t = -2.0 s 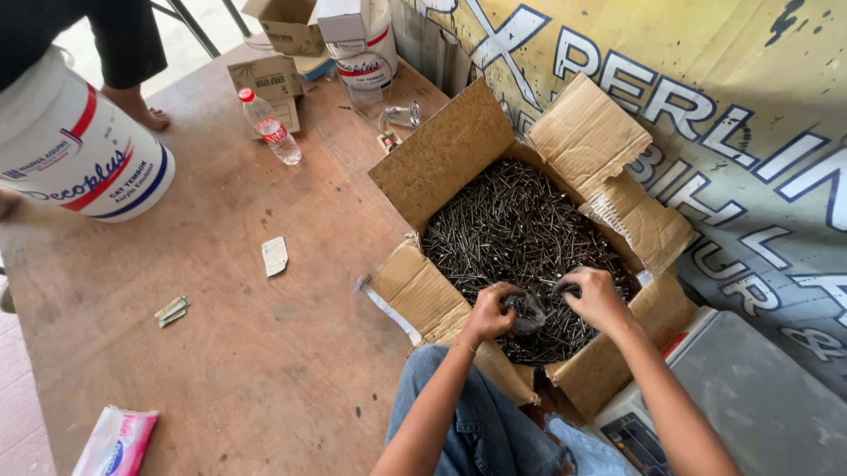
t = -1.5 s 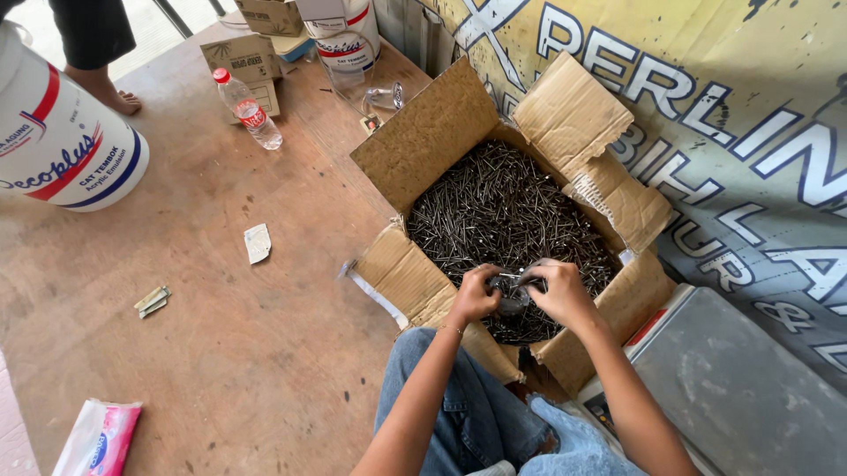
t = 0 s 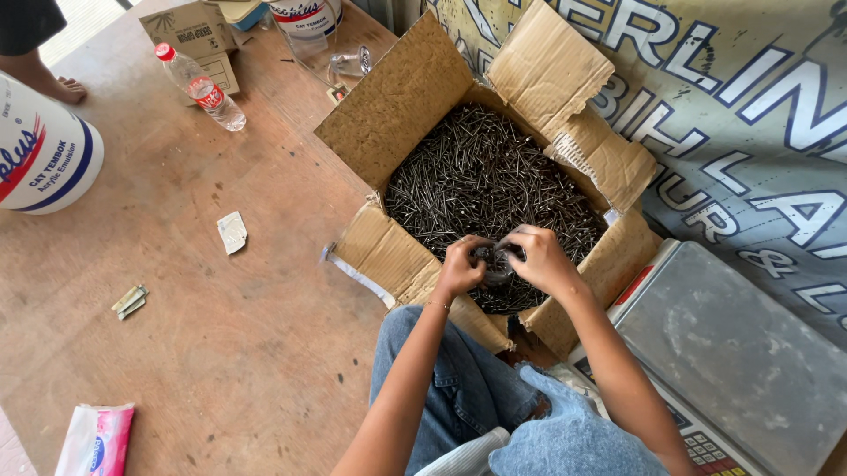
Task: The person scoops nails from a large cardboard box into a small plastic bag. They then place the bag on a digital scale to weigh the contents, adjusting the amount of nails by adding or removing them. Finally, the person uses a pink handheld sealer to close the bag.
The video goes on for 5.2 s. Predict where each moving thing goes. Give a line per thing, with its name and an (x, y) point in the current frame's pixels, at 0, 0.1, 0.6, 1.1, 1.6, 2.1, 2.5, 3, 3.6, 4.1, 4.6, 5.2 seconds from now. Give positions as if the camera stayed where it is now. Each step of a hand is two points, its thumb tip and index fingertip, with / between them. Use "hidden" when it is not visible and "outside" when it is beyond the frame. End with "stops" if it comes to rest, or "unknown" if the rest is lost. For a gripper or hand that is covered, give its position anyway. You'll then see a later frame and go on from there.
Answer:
handful of dark nails: hidden hidden hidden hidden (528, 249) (512, 253) (506, 254) hidden hidden hidden hidden hidden
right hand: (507, 253)/(502, 248) (506, 253)/(501, 245) (524, 269)/(521, 242) (513, 275)/(529, 269) (530, 258)/(527, 252) (517, 262)/(510, 254) (509, 266)/(502, 250) (507, 260)/(499, 237) (519, 261)/(517, 258) (523, 258)/(522, 257) (495, 268)/(500, 261) (498, 268)/(503, 255)

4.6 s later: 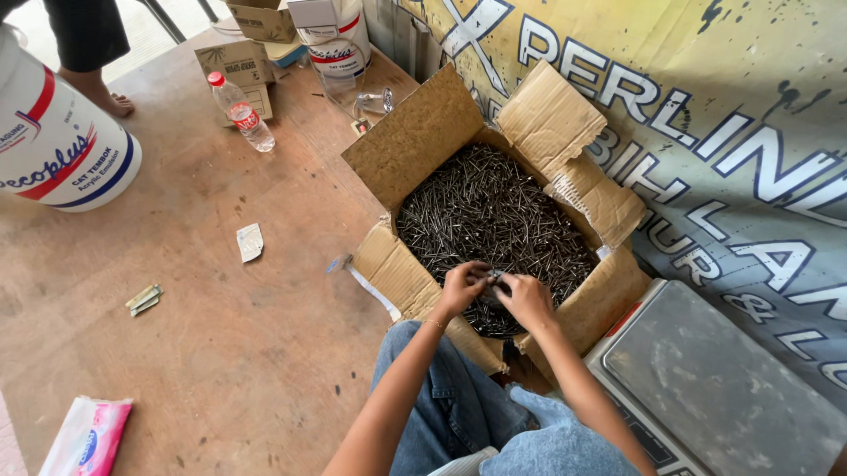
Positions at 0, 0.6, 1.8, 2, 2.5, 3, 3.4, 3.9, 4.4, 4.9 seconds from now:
left hand: (488, 280)/(490, 263) (490, 284)/(493, 268) (483, 287)/(486, 254) (484, 287)/(493, 270) (483, 291)/(490, 279) stops
right hand: (495, 291)/(500, 286) (498, 292)/(503, 281) (502, 294)/(499, 289) (495, 291)/(498, 284) (527, 323)/(513, 281) (527, 307)/(509, 277) (523, 303)/(521, 284) (528, 310)/(513, 308) (522, 299)/(515, 294) (521, 272)/(529, 262)

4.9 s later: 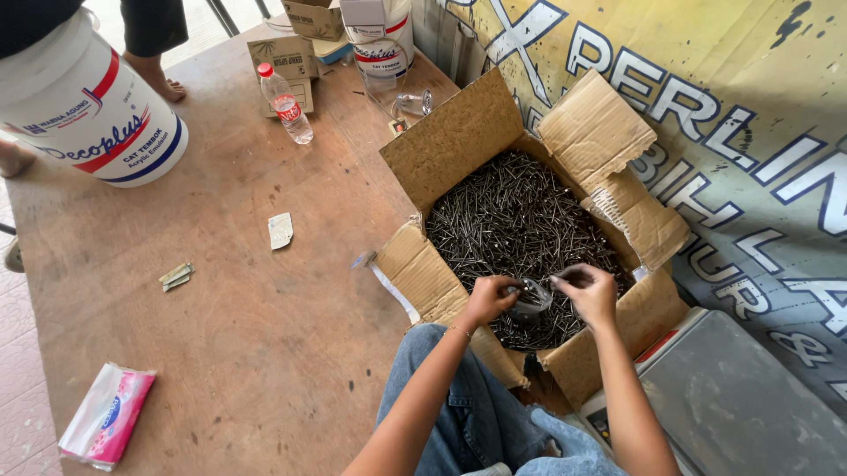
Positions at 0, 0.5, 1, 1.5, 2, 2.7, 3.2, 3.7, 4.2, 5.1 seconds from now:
handful of dark nails: (566, 279) (530, 283) hidden hidden hidden hidden hidden hidden hidden hidden
handful of dark nails: hidden hidden hidden hidden hidden hidden hidden (539, 280) (558, 282) (525, 289)
right hand: (552, 282)/(562, 273) (527, 292)/(527, 279) (545, 284)/(544, 258) (529, 289)/(521, 259) (536, 300)/(532, 283) (541, 289)/(539, 283) (535, 290)/(533, 286) (539, 283)/(535, 279) (556, 285)/(556, 284) (534, 306)/(527, 297)

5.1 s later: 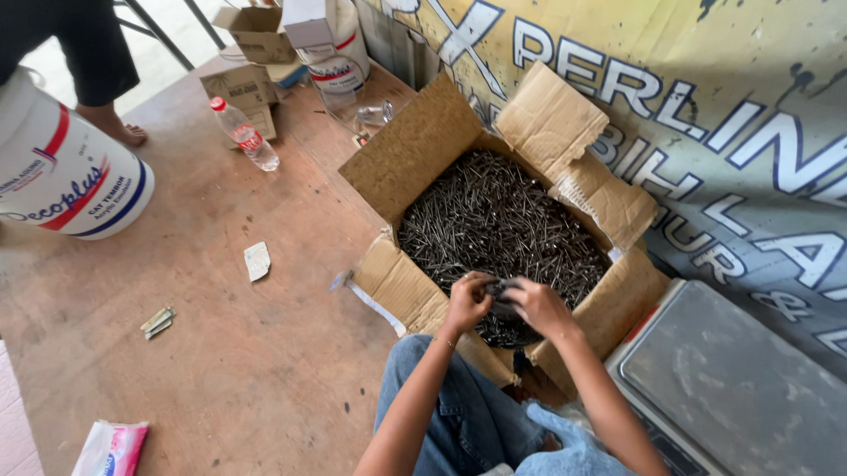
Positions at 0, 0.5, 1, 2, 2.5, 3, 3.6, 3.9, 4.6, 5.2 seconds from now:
handful of dark nails: hidden hidden hidden hidden hidden hidden (554, 274) (522, 285) (514, 289) hidden
right hand: (514, 305)/(506, 296) (513, 297)/(516, 289) (528, 300)/(529, 304) (532, 283)/(531, 278) (535, 306)/(537, 290) (534, 296)/(531, 293) (548, 278)/(548, 268) (518, 292)/(514, 286) (518, 291)/(510, 289) (512, 295)/(514, 289)

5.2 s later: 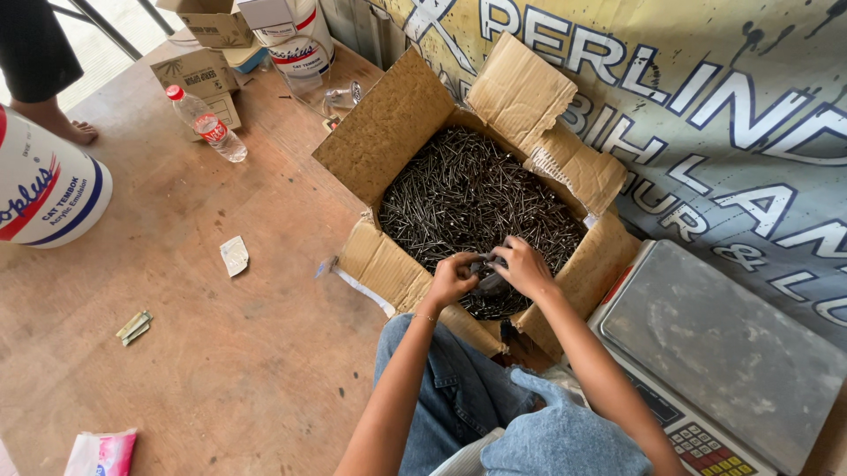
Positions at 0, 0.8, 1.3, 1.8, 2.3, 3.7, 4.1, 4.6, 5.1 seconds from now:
handful of dark nails: hidden hidden hidden hidden (511, 240) (499, 268) (491, 267) hidden hidden
right hand: (494, 267)/(495, 260) (497, 243)/(497, 234) (459, 269)/(460, 225) (466, 268)/(462, 247) (497, 253)/(501, 244) (495, 276)/(495, 271) (493, 274)/(490, 269) (501, 279)/(496, 272) (482, 279)/(481, 270)

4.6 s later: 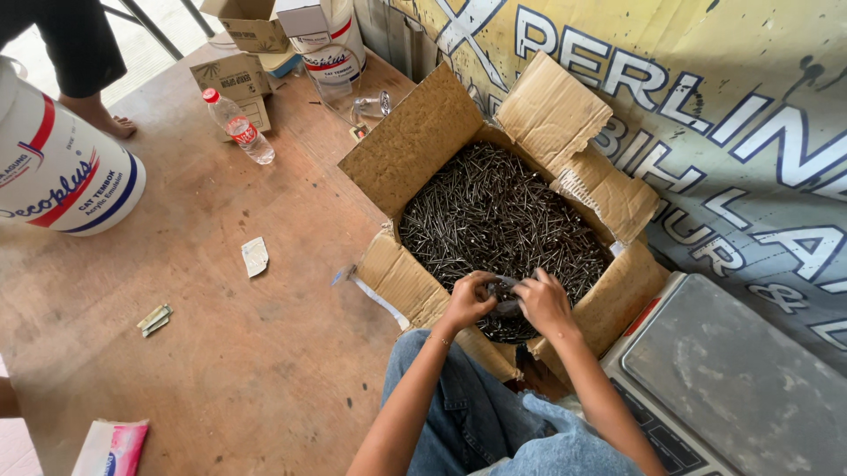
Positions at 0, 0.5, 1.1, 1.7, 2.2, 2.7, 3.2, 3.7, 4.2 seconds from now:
small clear plastic bag: (506, 297) (499, 297) (503, 297) (510, 298) (522, 299) (694, 345) (784, 404) (766, 394) (755, 398)
left hand: (494, 296)/(499, 279) (495, 297)/(501, 282) (493, 300)/(500, 283) (495, 299)/(502, 281) (503, 287)/(516, 280) (692, 321)/(700, 311) (772, 362)/(796, 360) (751, 351)/(774, 352) (744, 370)/(767, 370)
right hand: (521, 300)/(516, 292) (502, 298)/(502, 289) (513, 302)/(510, 295) (521, 293)/(520, 286) (536, 290)/(537, 284) (738, 350)/(745, 340) outside (844, 414)/(839, 406) (801, 409)/(806, 399)

